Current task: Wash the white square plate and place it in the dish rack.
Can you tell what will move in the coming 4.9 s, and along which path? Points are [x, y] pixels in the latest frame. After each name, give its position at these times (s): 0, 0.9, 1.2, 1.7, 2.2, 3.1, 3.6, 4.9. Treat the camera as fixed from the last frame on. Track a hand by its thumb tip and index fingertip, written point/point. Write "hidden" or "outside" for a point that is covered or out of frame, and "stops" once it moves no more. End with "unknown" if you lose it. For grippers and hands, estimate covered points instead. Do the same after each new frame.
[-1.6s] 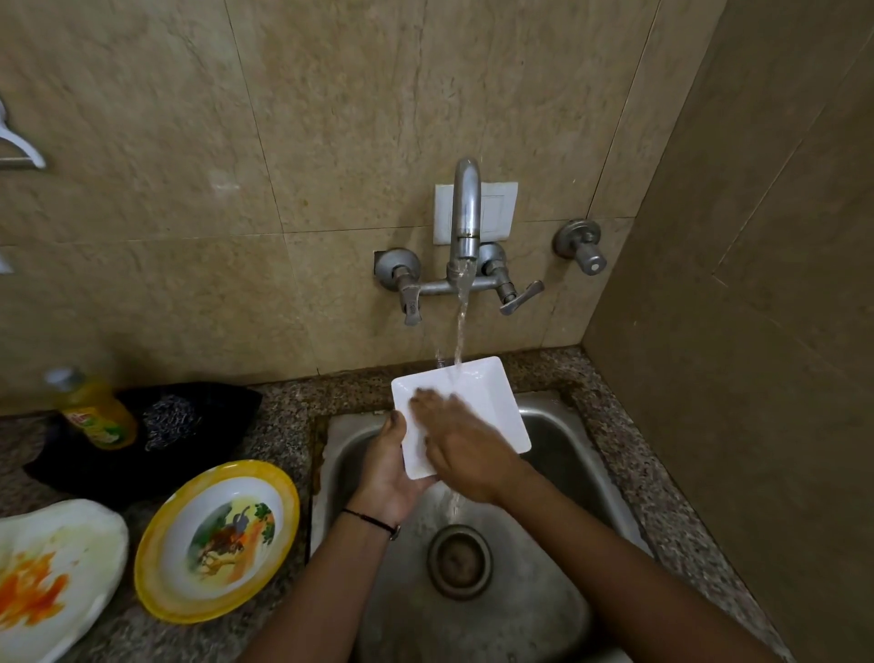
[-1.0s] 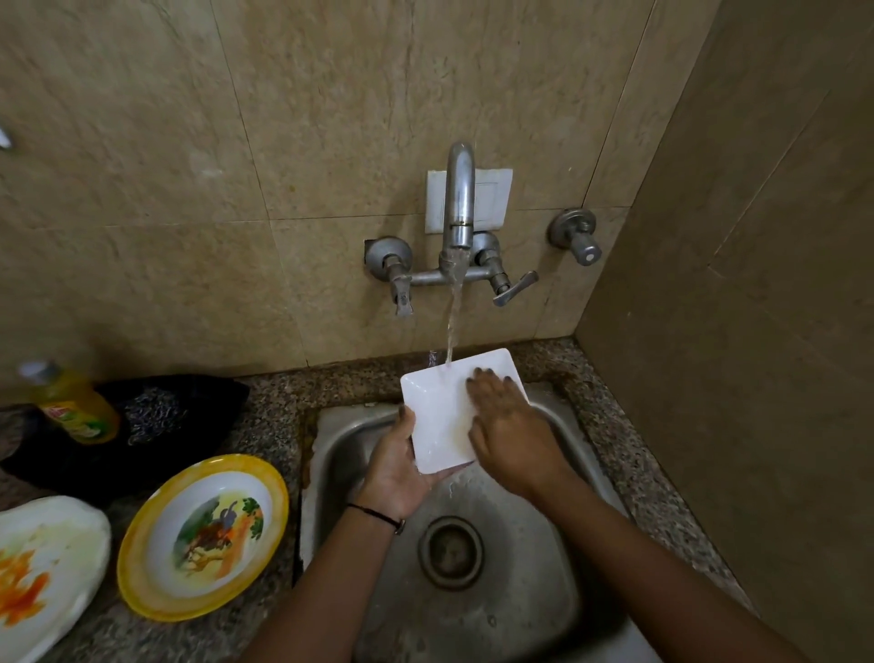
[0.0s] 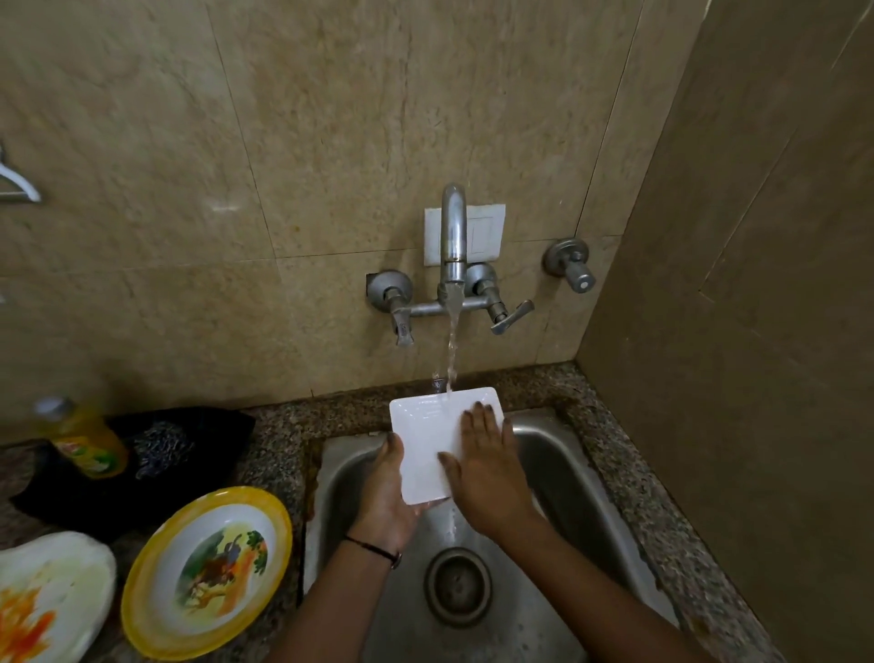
white square plate: [448, 444] [461, 446] [469, 427] [457, 417] [462, 429] [432, 419] [460, 437] [459, 448]
left hand: [401, 431]/[428, 430] [390, 441]/[439, 451] [422, 421]/[446, 416] [417, 424]/[435, 410] [425, 434]/[441, 420] [389, 439]/[412, 426] [438, 430]/[458, 449] [391, 407]/[433, 424]
right hand: [443, 447]/[469, 402] [508, 425]/[493, 390] [533, 436]/[517, 433] [440, 419]/[441, 393] [446, 419]/[442, 390] [486, 399]/[474, 390] [506, 377]/[487, 388] [420, 450]/[441, 404]

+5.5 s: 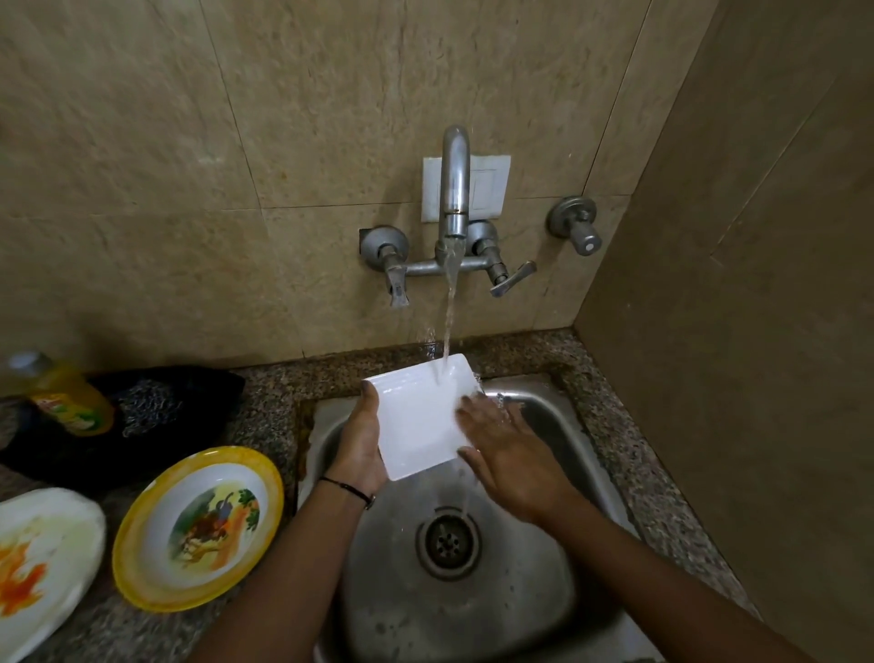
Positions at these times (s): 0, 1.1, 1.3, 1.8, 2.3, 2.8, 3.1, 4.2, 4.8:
white square plate: [427, 416] [451, 393] [447, 401] [456, 381] [456, 383] [441, 375] [444, 376] [449, 475] outside
left hand: [371, 379]/[407, 397] [366, 382]/[430, 401] [390, 375]/[427, 383] [412, 373]/[440, 371] [429, 393]/[442, 376] [411, 390]/[424, 373] [407, 389]/[417, 372] [407, 488]/[424, 470] outside
right hand: [461, 447]/[458, 402] [494, 395]/[486, 379] [493, 413]/[483, 377] [419, 394]/[421, 349] [462, 348]/[471, 319] [471, 370]/[494, 350] [504, 305]/[529, 293] [500, 466]/[489, 461] [52, 354]/[64, 340]

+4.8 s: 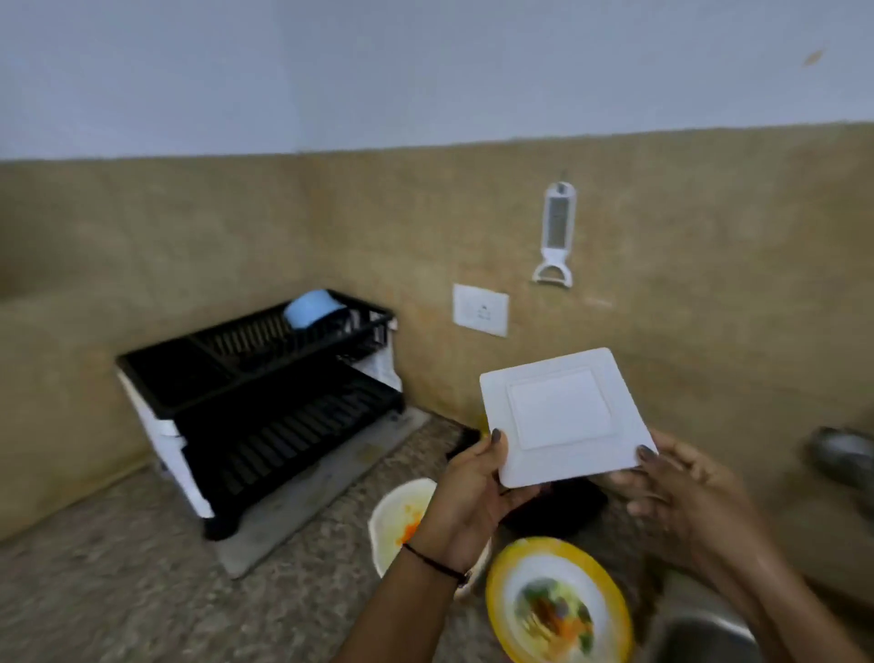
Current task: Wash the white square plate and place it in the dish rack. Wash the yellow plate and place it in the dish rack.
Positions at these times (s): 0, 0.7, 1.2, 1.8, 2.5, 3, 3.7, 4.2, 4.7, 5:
white square plate: [564, 416] [308, 335] [341, 331] hidden hidden hidden hidden hidden hidden hidden
yellow-rimmed cartoon plate: [557, 606] [557, 606] [557, 606] [557, 606] [557, 606] [561, 612] outside outside outside outside
left hand: [501, 436]/[517, 426] [273, 339]/[287, 343] [317, 342]/[313, 345] [331, 279]/[345, 279] outside [553, 658]/[542, 640] outside [838, 643]/outside outside [851, 655]/outside
right hand: [629, 443]/[622, 433] [339, 317]/[343, 322] [367, 316]/[365, 324] [378, 280]/[369, 285] outside outside outside outside outside outside

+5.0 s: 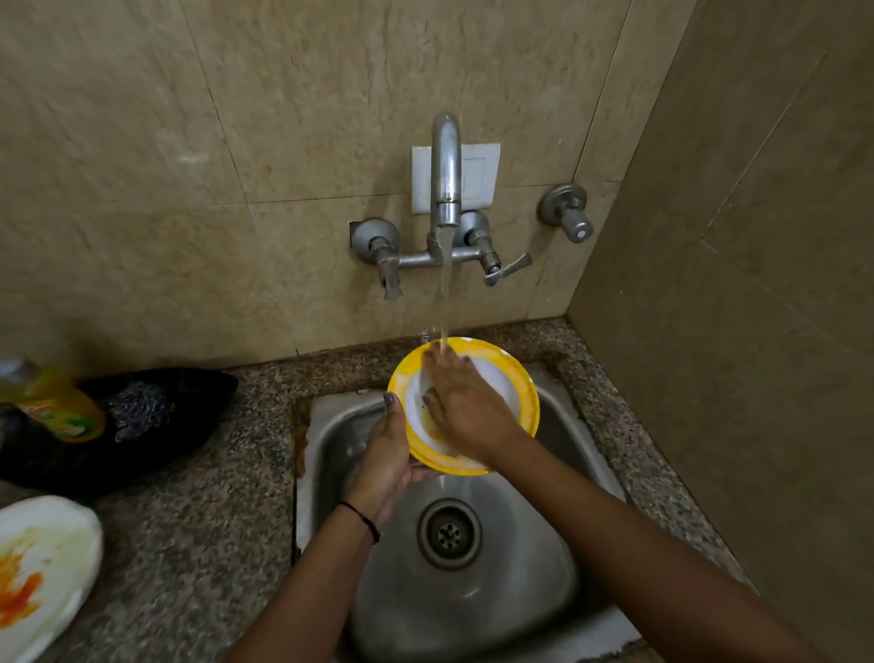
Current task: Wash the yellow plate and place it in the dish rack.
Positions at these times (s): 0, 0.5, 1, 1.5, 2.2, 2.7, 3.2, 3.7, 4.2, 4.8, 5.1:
yellow-rimmed cartoon plate: [463, 406] [453, 414] [436, 404] [419, 404] [410, 414] [401, 395] [403, 396] [431, 420] [426, 420] [411, 423] [424, 412]
left hand: [392, 391]/[426, 403] [376, 400]/[416, 411] [364, 394]/[408, 403] [358, 392]/[389, 399] [346, 387]/[369, 399] [353, 394]/[370, 387] [350, 394]/[374, 388] [367, 402]/[401, 408] [361, 406]/[400, 414] [393, 407]/[386, 375] [363, 399]/[395, 410]
right hand: [431, 390]/[430, 347] [426, 386]/[439, 343] [459, 390]/[447, 412] [426, 452]/[401, 445] [438, 444]/[422, 444] [439, 429]/[434, 433] [432, 456]/[424, 449] [406, 442]/[397, 389] [394, 480]/[385, 451] [426, 465]/[414, 426] [416, 419]/[434, 361]

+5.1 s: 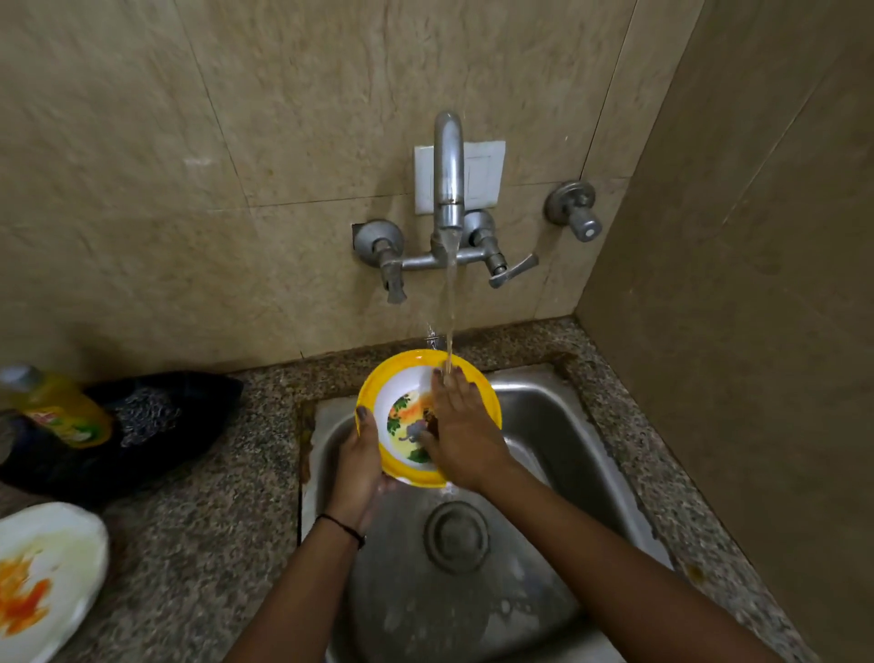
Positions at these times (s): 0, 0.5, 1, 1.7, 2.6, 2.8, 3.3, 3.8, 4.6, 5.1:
yellow-rimmed cartoon plate: [429, 417] [456, 413] [440, 397] [423, 417] [452, 432] [458, 424] [441, 393] [437, 394] [448, 387] [432, 399]
left hand: [366, 404]/[400, 414] [384, 397]/[426, 405] [353, 387]/[407, 390] [348, 392]/[389, 404] [400, 406]/[427, 412] [397, 392]/[421, 396] [400, 377]/[425, 375] [390, 375]/[414, 372] [412, 391]/[431, 389] [376, 392]/[408, 386]
right hand: [421, 423]/[438, 365] [423, 401]/[417, 355] [453, 435]/[460, 456] [446, 474]/[424, 456] [454, 465]/[428, 448] [482, 374]/[474, 365] [442, 359]/[440, 336] [441, 358]/[435, 334] [463, 385]/[437, 397] [433, 342]/[431, 327]

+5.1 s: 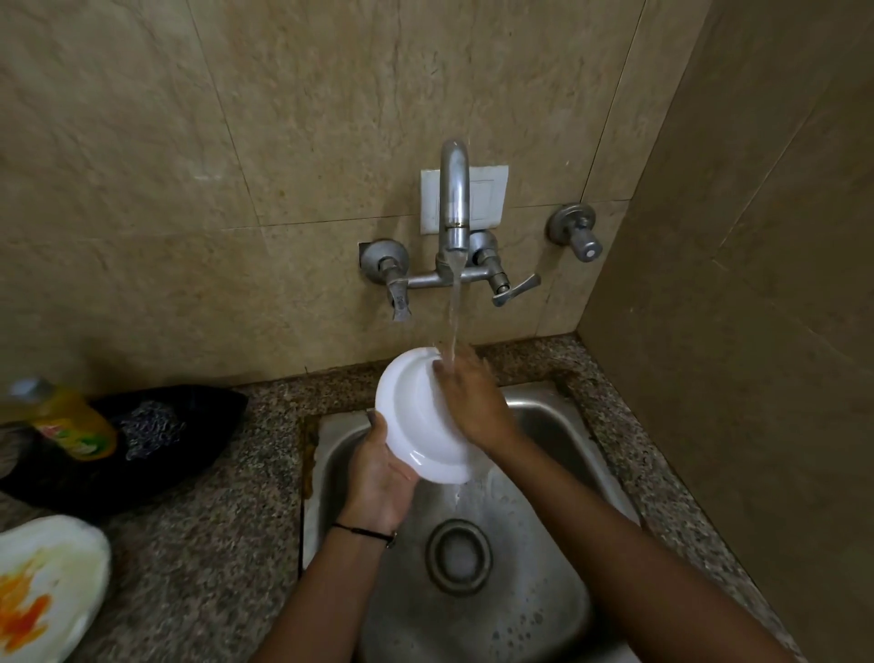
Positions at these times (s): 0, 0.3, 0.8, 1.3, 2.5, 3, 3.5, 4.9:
yellow-rimmed cartoon plate: [436, 416] [438, 411] [443, 417] [437, 417] [443, 420] [443, 433] [456, 417] [433, 460]
left hand: [381, 408]/[412, 402] [373, 406]/[404, 402] [385, 404]/[419, 399] [375, 403]/[416, 394] [374, 429]/[415, 428] [398, 431]/[429, 426] [390, 399]/[417, 401] [375, 423]/[395, 421]
right hand: [438, 359]/[436, 344] [418, 341]/[417, 348] [426, 377]/[424, 358] [469, 350]/[454, 348] [445, 373]/[459, 354] [466, 416]/[456, 400] [441, 405]/[443, 359] [442, 545]/[429, 527]

